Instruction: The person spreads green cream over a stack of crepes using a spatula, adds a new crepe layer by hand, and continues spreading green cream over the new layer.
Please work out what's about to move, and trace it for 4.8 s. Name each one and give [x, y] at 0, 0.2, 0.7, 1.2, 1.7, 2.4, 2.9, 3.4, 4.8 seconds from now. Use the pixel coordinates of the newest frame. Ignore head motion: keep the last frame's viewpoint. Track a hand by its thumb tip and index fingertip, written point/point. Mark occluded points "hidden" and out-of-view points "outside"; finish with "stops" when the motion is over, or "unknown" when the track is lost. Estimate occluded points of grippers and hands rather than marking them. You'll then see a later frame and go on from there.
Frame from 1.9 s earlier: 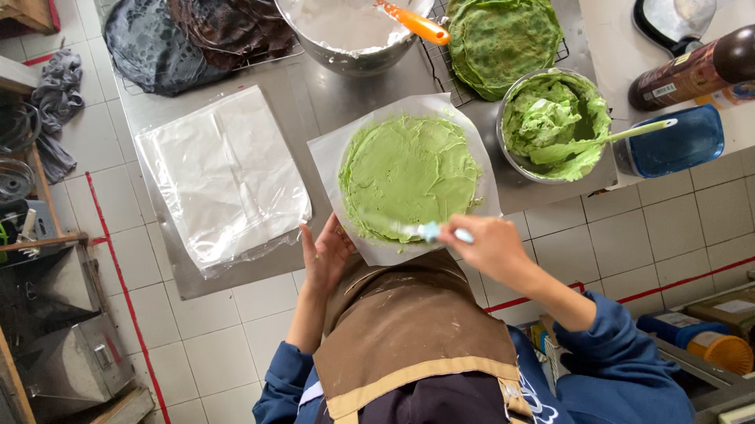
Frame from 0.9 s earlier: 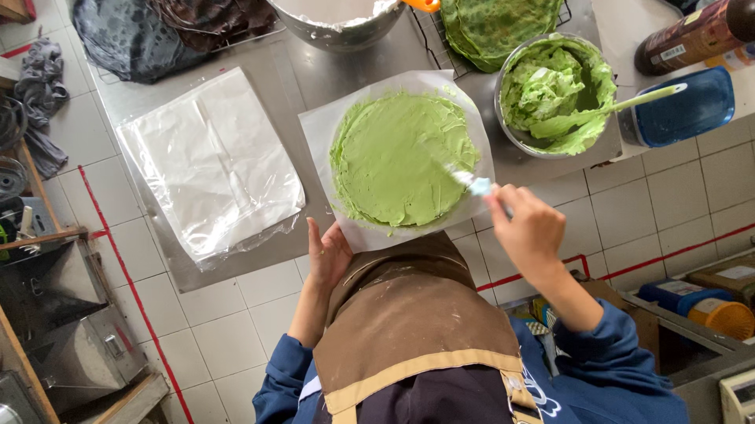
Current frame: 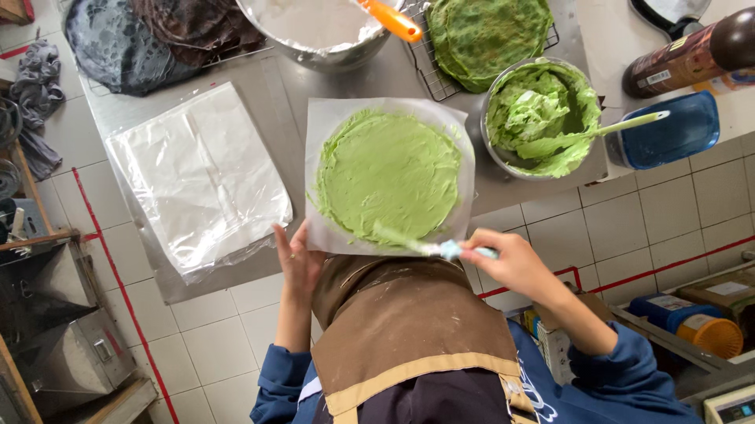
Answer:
offset spatula with light blue handle: [444, 249] [538, 154] outside outside outside stops
thin green crepe: [488, 35] [488, 35] [488, 35] [488, 35] [481, 13] [534, 39] [439, 142] [386, 176] [396, 180]
left hand: [272, 229]/[320, 211] [266, 223]/[314, 201] [288, 236]/[307, 205] [298, 285]/[302, 257] [303, 278]/[301, 255] [495, 122]/[467, 58] [389, 165]/[385, 167] [341, 181]/[339, 187] [355, 144]/[350, 141]
right hand: [468, 254]/[474, 247] [539, 187]/[548, 168] outside outside outside [579, 8]/outside [486, 81]/[482, 78] [433, 162]/[429, 146] [423, 130]/[420, 117]

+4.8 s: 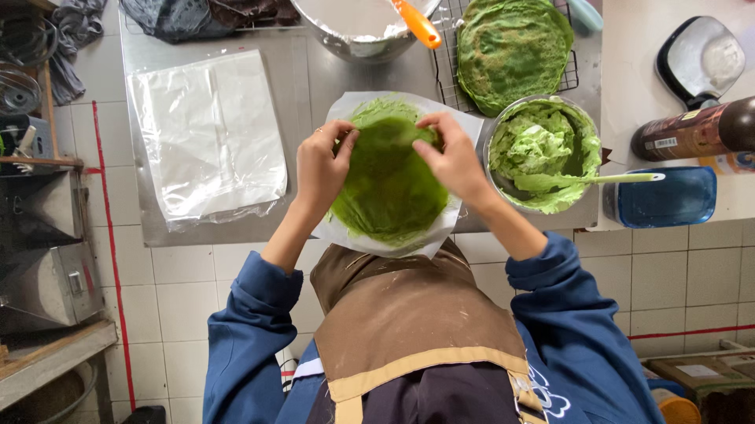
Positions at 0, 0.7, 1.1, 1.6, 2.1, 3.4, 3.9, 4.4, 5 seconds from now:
thin green crepe: [389, 180] [388, 171] [383, 169] [382, 167] [386, 161] [431, 163] stops
light green silicone spatula: [590, 180] [590, 180] [590, 180] [590, 180] [590, 180] [585, 217] [580, 174] [561, 193] [554, 187]
left hand: [356, 133]/[352, 129] [346, 121]/[338, 116] [340, 125]/[332, 113] [363, 182]/[346, 134] [400, 244]/[391, 180] [506, 196]/[511, 201] [507, 190]/[516, 197] [511, 188]/[521, 193] [509, 188]/[514, 195]
right hand: [424, 137]/[424, 124] [435, 115]/[435, 101] [407, 144]/[400, 120] [414, 163]/[424, 122] [525, 175]/[533, 142] [618, 223]/[609, 216] [610, 183]/[598, 172] [584, 196]/[577, 189] [576, 190]/[570, 178]

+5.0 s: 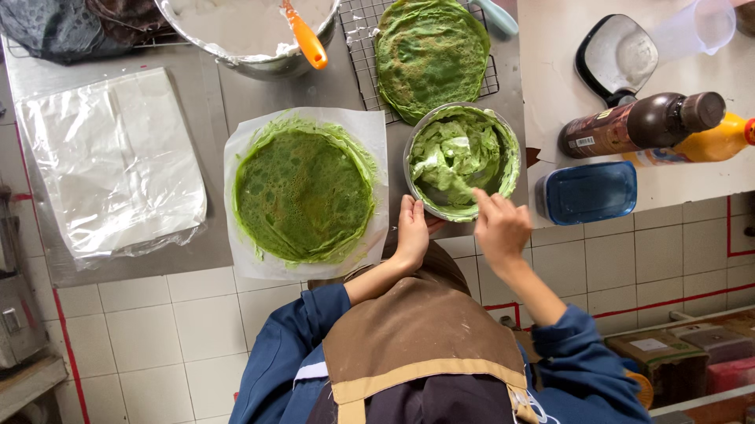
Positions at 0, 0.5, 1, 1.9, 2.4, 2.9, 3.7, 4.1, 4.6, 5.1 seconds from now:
offset spatula with light blue handle: [497, 13] [497, 13] [497, 13] [497, 13] outside outside [351, 210] [347, 224] [346, 194] [330, 210]
frosted crepe cake on white paper: [304, 192] [304, 192] [304, 192] [317, 193] [320, 192] [326, 191] [321, 192] stops
thin green crepe: [303, 196] [303, 196] [303, 196] [303, 196] [303, 196] [303, 196] [285, 205] [281, 208] [278, 209] [273, 206]
light green silicone spatula: [470, 192] [464, 196] [379, 195] [489, 191] [495, 161] stops
left hand: [420, 199]/[426, 206] [420, 203]/[427, 205] [236, 260]/[272, 268] [212, 242]/[260, 230] [223, 245]/[261, 229] [226, 241]/[265, 226] [209, 244]/[260, 228] [201, 245]/[257, 230] [197, 244]/[253, 224] [191, 241]/[239, 215]
right hand: [479, 199]/[473, 187] [468, 205]/[462, 193] [396, 207]/[392, 205] [496, 188]/[503, 186] [493, 11]/outside [509, 23]/[522, 7] [364, 218]/[369, 207] [358, 233]/[365, 227] [354, 208]/[363, 209] [342, 217]/[351, 217]

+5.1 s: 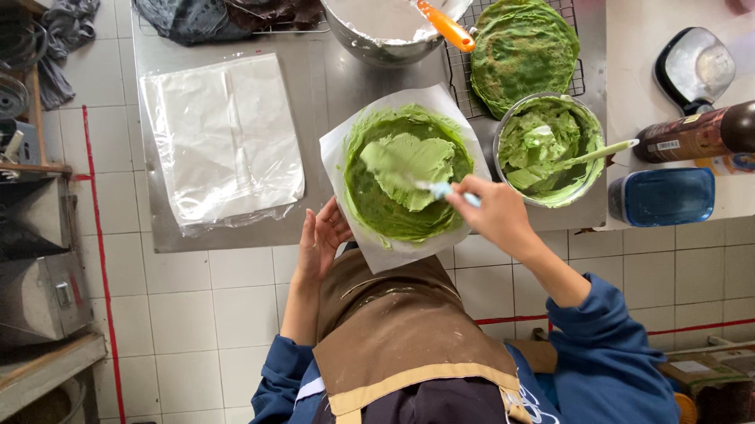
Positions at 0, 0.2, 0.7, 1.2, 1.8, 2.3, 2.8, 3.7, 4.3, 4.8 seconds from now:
offset spatula with light blue handle: [439, 190] [459, 162] [444, 165] [413, 199] [414, 176] [404, 187] [403, 182] [399, 194] [404, 190] [413, 170]
left hand: [308, 210]/[340, 192] [306, 209]/[346, 199] [308, 208]/[347, 201] [308, 205]/[347, 198] [298, 197]/[342, 188] [296, 201]/[337, 188] [292, 201]/[340, 195] [294, 202]/[345, 200] [296, 203]/[349, 203] [290, 201]/[346, 205]
right hand: [455, 196]/[460, 197] [464, 176]/[473, 173] [452, 183]/[459, 175] [432, 203]/[440, 200] [434, 186]/[441, 181] [417, 201]/[424, 192] [419, 193]/[425, 188] [418, 197]/[425, 193] [416, 202]/[425, 202] [424, 181]/[437, 183]

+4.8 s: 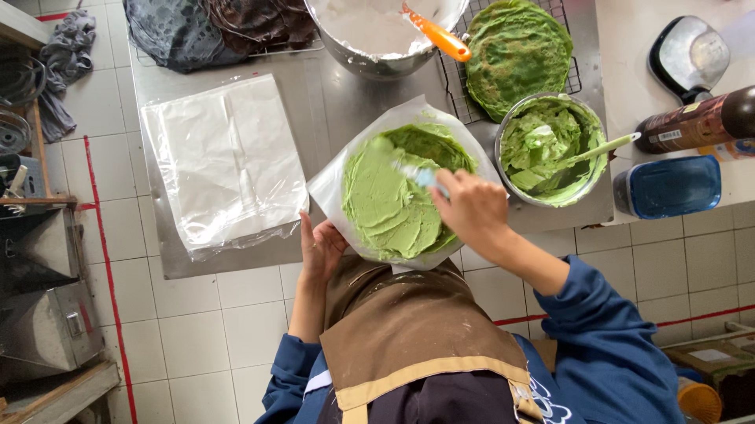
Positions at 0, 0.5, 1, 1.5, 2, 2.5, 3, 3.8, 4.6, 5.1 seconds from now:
offset spatula with light blue handle: [422, 177] [422, 181] [418, 201] [427, 180] [409, 221] [417, 207] [427, 182] [410, 213] [422, 174] [418, 198]
left hand: [299, 214]/[354, 214] [295, 219]/[350, 217] [288, 214]/[351, 205] [298, 216]/[359, 212] [296, 218]/[359, 215] [300, 223]/[359, 221] [295, 221]/[352, 207] [293, 213]/[351, 206] stops
right hand: [432, 186]/[445, 187] [429, 193]/[439, 196] [431, 200]/[439, 203] [437, 196]/[447, 198] [422, 225]/[438, 221] [431, 218]/[438, 217] [436, 193]/[447, 197] [425, 217]/[436, 215] [433, 189]/[437, 184] [425, 216]/[435, 214]

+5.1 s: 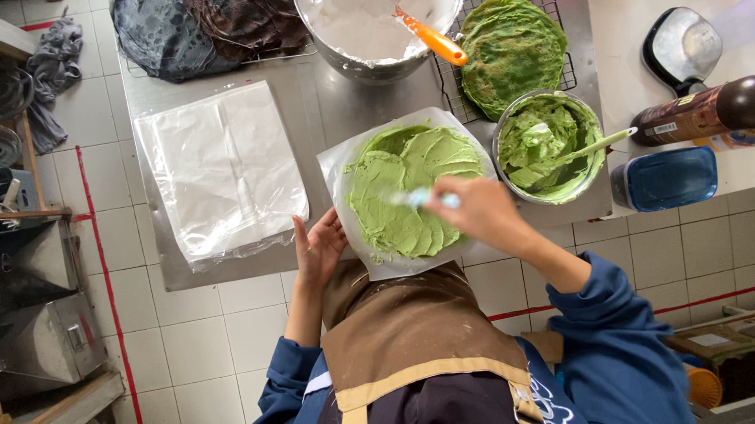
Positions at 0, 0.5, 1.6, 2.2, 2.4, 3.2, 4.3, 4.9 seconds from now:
offset spatula with light blue handle: [418, 198] [421, 185] [406, 203] [407, 194] [416, 182] [455, 205] [425, 188] [440, 224]
left hand: [290, 216]/[351, 202] [296, 215]/[352, 207] [294, 225]/[349, 218] [303, 220]/[355, 216] [306, 221]/[357, 222] [318, 222]/[364, 235] [294, 226]/[349, 212] [297, 216]/[344, 196]
right hand: [425, 216]/[435, 214] [436, 189]/[446, 191] [415, 216]/[423, 207] [418, 202]/[433, 202] [429, 188]/[443, 188] [454, 228]/[460, 227] [430, 209]/[439, 205] [458, 226]/[468, 225]

